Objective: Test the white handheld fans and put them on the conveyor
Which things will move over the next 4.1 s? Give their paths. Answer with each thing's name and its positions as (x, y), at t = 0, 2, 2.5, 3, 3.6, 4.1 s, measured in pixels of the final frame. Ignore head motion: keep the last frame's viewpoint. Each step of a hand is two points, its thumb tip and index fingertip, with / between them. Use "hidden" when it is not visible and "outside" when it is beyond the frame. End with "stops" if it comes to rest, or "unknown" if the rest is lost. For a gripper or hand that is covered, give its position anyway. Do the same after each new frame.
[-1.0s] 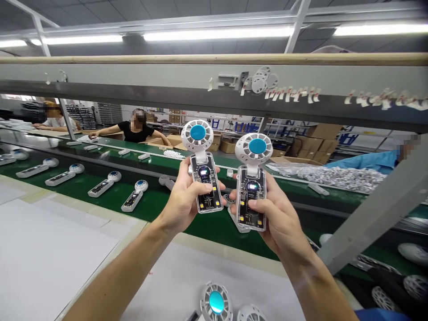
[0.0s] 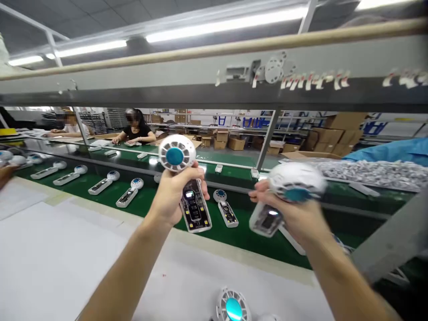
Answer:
white handheld fan: (187, 185) (155, 271) stops
white handheld fan: (284, 201) (106, 184) stops
white handheld fan: (130, 193) hidden (155, 166) (225, 179) (217, 177) (216, 173)

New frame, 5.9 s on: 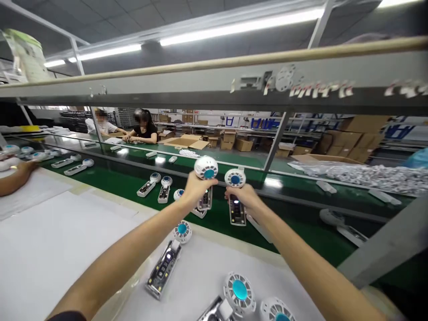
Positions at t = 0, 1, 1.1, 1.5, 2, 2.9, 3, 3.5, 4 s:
white handheld fan: (236, 196) (211, 197) stops
white handheld fan: (206, 183) (191, 198) stops
white handheld fan: (165, 189) (149, 184) (149, 184) (175, 161) (231, 171) (232, 173) (232, 173) (239, 175) (252, 180)
white handheld fan: (189, 204) (171, 192) (173, 177) (245, 166) (332, 177) (280, 178) (285, 176) (307, 175) (350, 181)
right hand: (224, 186)/(225, 187) (167, 196)/(170, 197) (172, 186)/(174, 189) (239, 181)/(237, 174) (270, 194)/(268, 171) (265, 194)/(267, 163) (266, 194)/(269, 162) (279, 196)/(277, 161) (293, 197)/(289, 159)

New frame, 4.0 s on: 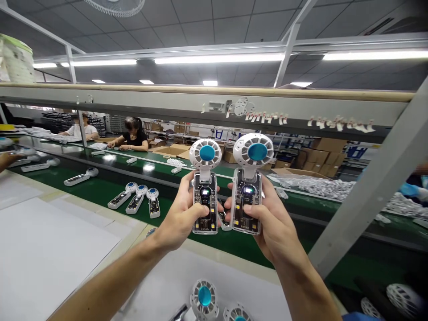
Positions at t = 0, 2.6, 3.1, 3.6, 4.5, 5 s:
white handheld fan: (205, 185) (117, 196) stops
white handheld fan: (249, 184) (171, 199) (186, 217) stops
white handheld fan: (154, 202) hidden (160, 168) (197, 177) (206, 180) (203, 180)
white handheld fan: (225, 220) (225, 220) (210, 195) (234, 189) (251, 187) (250, 189)
right hand: (241, 201)/(244, 170) (168, 197)/(174, 195) (201, 198)/(197, 199) (223, 208)/(228, 182) (237, 209)/(245, 177) (237, 214)/(243, 176)

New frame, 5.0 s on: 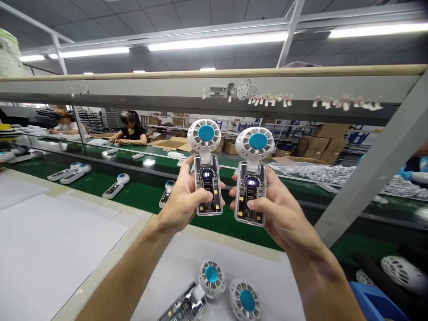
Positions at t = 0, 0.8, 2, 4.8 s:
white handheld fan: (207, 168) (207, 170) (196, 176) hidden
left hand: (219, 193)/(204, 158) (217, 188)/(206, 161) (209, 175)/(205, 172) unknown

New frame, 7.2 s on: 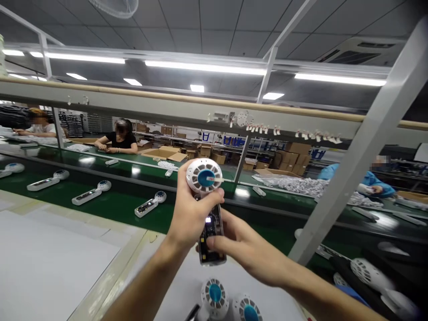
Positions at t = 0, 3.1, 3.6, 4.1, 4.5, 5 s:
white handheld fan: (209, 212) (115, 178) stops
white handheld fan: hidden outside (196, 319) (173, 254) (202, 182) (209, 180)
white handheld fan: hidden (241, 242) (241, 242) (227, 229) (231, 184) (262, 168)
left hand: (225, 190)/(202, 165) (147, 276)/(154, 269) outside/(187, 315) (181, 261)/(176, 245) (211, 195)/(198, 173) (221, 193)/(205, 169)

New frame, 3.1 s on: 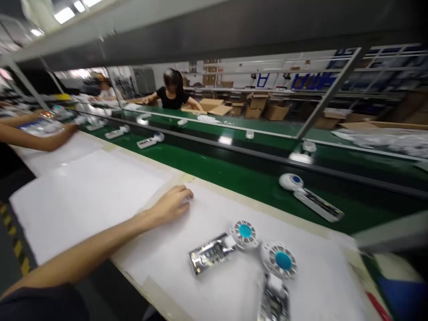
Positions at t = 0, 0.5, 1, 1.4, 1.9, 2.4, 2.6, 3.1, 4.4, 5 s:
white handheld fan: (224, 246) (227, 244) (209, 194) (252, 118) (264, 112) (266, 106) (270, 110) (259, 109) (258, 114) (263, 119)
white handheld fan: (310, 197) (310, 197) (279, 182) (326, 85) hidden hidden hidden hidden hidden hidden
left hand: (187, 205)/(193, 202) (219, 261)/(220, 240) (216, 201)/(213, 188) (266, 128)/(246, 104) (287, 121)/(260, 92) (290, 120)/(262, 85) (289, 123)/(267, 89) (282, 124)/(259, 89) (277, 121)/(256, 94) (288, 123)/(263, 102)

